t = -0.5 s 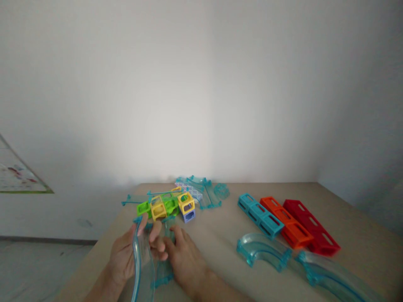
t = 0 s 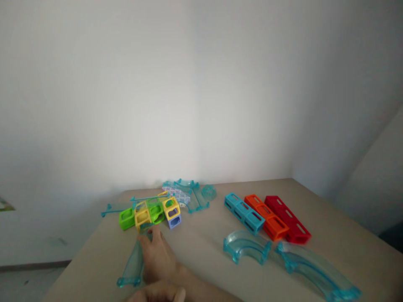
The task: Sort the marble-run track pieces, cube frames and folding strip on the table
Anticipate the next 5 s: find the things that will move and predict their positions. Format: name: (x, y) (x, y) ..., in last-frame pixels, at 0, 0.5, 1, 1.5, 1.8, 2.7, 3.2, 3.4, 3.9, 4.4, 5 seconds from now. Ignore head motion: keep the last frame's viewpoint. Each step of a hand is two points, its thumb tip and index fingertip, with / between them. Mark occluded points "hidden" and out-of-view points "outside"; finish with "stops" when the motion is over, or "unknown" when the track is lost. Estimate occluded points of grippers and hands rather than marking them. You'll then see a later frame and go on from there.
wavy clear teal track: (150, 277) (174, 279) (181, 262) (178, 262) (177, 261) hidden hidden (185, 293) (174, 264) (168, 264) (172, 265)
wavy clear teal track: (135, 260) (133, 263) (133, 263) (133, 263) (133, 263) (135, 261) (159, 245) (181, 258) (190, 272) (193, 249) (191, 255)
right hand: (142, 259)/(138, 242) (186, 265)/(180, 245) (192, 213)/(188, 204) (190, 208)/(192, 208) (188, 209)/(192, 206) outside/(111, 280) (149, 275)/(143, 270) (191, 256)/(183, 251) (196, 262)/(188, 261) (193, 249)/(191, 247) (189, 250)/(184, 255)

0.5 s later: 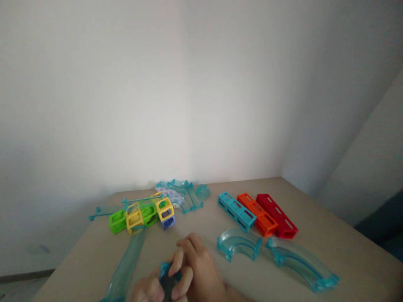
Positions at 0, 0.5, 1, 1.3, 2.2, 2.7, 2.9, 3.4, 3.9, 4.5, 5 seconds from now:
wavy clear teal track: (167, 281) (175, 263) (172, 263) (171, 262) hidden hidden (179, 294) (168, 266) (162, 266) (165, 266) (167, 268)
wavy clear teal track: (127, 267) (127, 267) (127, 267) (127, 267) (126, 265) (152, 247) (175, 259) (184, 272) (187, 249) (185, 256) (180, 253)
left hand: (171, 280)/(175, 268) (168, 220)/(178, 222) (167, 217)/(179, 221) (165, 219)/(180, 221) (184, 281)/(202, 281) (187, 234)/(207, 240) (179, 267)/(192, 269) (173, 239)/(181, 230) (163, 221)/(172, 233) (167, 219)/(178, 235) (164, 218)/(173, 235)
right hand: (180, 266)/(174, 246) (186, 213)/(182, 204) (184, 208)/(186, 209) (182, 210)/(186, 206) outside/(101, 287) (142, 279)/(136, 274) (185, 257)/(177, 252) (190, 262)/(182, 261) (187, 249)/(185, 248) (183, 251)/(177, 256) (182, 251)/(174, 252)

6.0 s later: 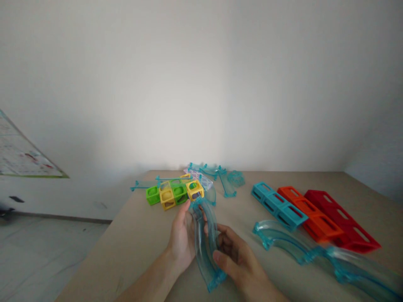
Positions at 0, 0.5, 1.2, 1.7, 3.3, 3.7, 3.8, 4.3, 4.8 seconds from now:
wavy clear teal track: (202, 247) (203, 247) (212, 233) (211, 233) (237, 279) (249, 260) (271, 214) (333, 178) (370, 223)
wavy clear teal track: (207, 242) (208, 242) (215, 228) (213, 228) (243, 278) (254, 257) (276, 211) (335, 175) (373, 219)
left hand: (190, 201)/(204, 213) (191, 201)/(205, 217) (195, 207)/(200, 209) (192, 207)/(196, 210) (237, 251)/(234, 239) (223, 240)/(227, 220) (221, 236)/(228, 216) (213, 221)/(222, 215) (212, 221)/(220, 215)
right hand: (214, 252)/(207, 232) (214, 253)/(207, 228) (223, 240)/(215, 221) (219, 243)/(211, 226) unknown

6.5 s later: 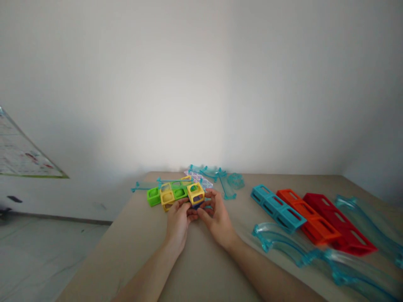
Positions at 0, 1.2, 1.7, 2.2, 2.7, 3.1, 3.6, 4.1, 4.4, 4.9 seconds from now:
yellow cube frame: (196, 194) (185, 220) (188, 216) (186, 215) (184, 213) (183, 212) (183, 211) (184, 221) stops
short curved clear teal track: (212, 197) (212, 197) (212, 197) (212, 197) (212, 197) (208, 205) (215, 193) (179, 209) (184, 213) (186, 210)
left hand: (193, 202)/(191, 200) (187, 205)/(190, 209) (186, 211)/(191, 208) (178, 208)/(186, 205) (182, 209)/(188, 204) (188, 206)/(189, 200) (190, 203)/(188, 198) (178, 194)/(179, 190) (187, 198)/(185, 194) (186, 198)/(186, 189)
right hand: (200, 209)/(205, 192) (203, 224)/(194, 211) (202, 227)/(193, 224) (208, 220)/(195, 212) (198, 228)/(189, 216) (208, 214)/(204, 202) (221, 197)/(222, 197) (207, 222)/(199, 202) (212, 211)/(217, 198) (213, 188)/(210, 186)

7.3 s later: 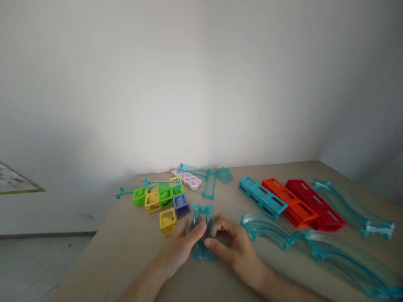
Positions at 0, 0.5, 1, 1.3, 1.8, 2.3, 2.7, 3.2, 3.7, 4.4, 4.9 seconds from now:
short curved clear teal track: (198, 231) (201, 233) (202, 233) (203, 233) (198, 233) (191, 233) (214, 212) (214, 209) (218, 203) (226, 202) (226, 202)
short curved clear teal track: (208, 232) (210, 233) (215, 238) (211, 233) (204, 229) (195, 228) (216, 207) (216, 205) (220, 199) (227, 197) (227, 197)
left hand: (205, 222)/(207, 224) (204, 222)/(205, 233) unknown
right hand: (207, 241)/(213, 242) (210, 234)/(214, 241) (213, 225)/(217, 235) (211, 231)/(217, 237) (214, 234)/(212, 235) (206, 275)/(197, 253) (216, 231)/(208, 227) (215, 239)/(207, 219) (216, 242)/(209, 215) (213, 246)/(204, 216) (214, 238)/(204, 208)

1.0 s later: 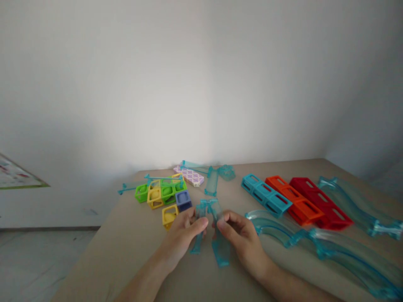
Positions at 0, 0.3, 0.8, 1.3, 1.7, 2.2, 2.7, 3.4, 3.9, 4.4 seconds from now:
short curved clear teal track: (206, 229) (207, 229) (201, 229) (195, 229) (217, 209) (217, 206) (222, 200) (230, 199) stops
short curved clear teal track: (219, 235) (216, 229) (208, 225) (199, 224) (220, 204) (220, 201) (224, 196) (231, 194) stops
right hand: (217, 222)/(220, 232) (215, 228)/(220, 234) (218, 230)/(215, 232) (210, 271)/(201, 249) (219, 228)/(211, 224) (218, 235)/(210, 215) (219, 238)/(212, 212) (216, 243)/(206, 212) (217, 235)/(207, 205) (185, 184)/(185, 169)

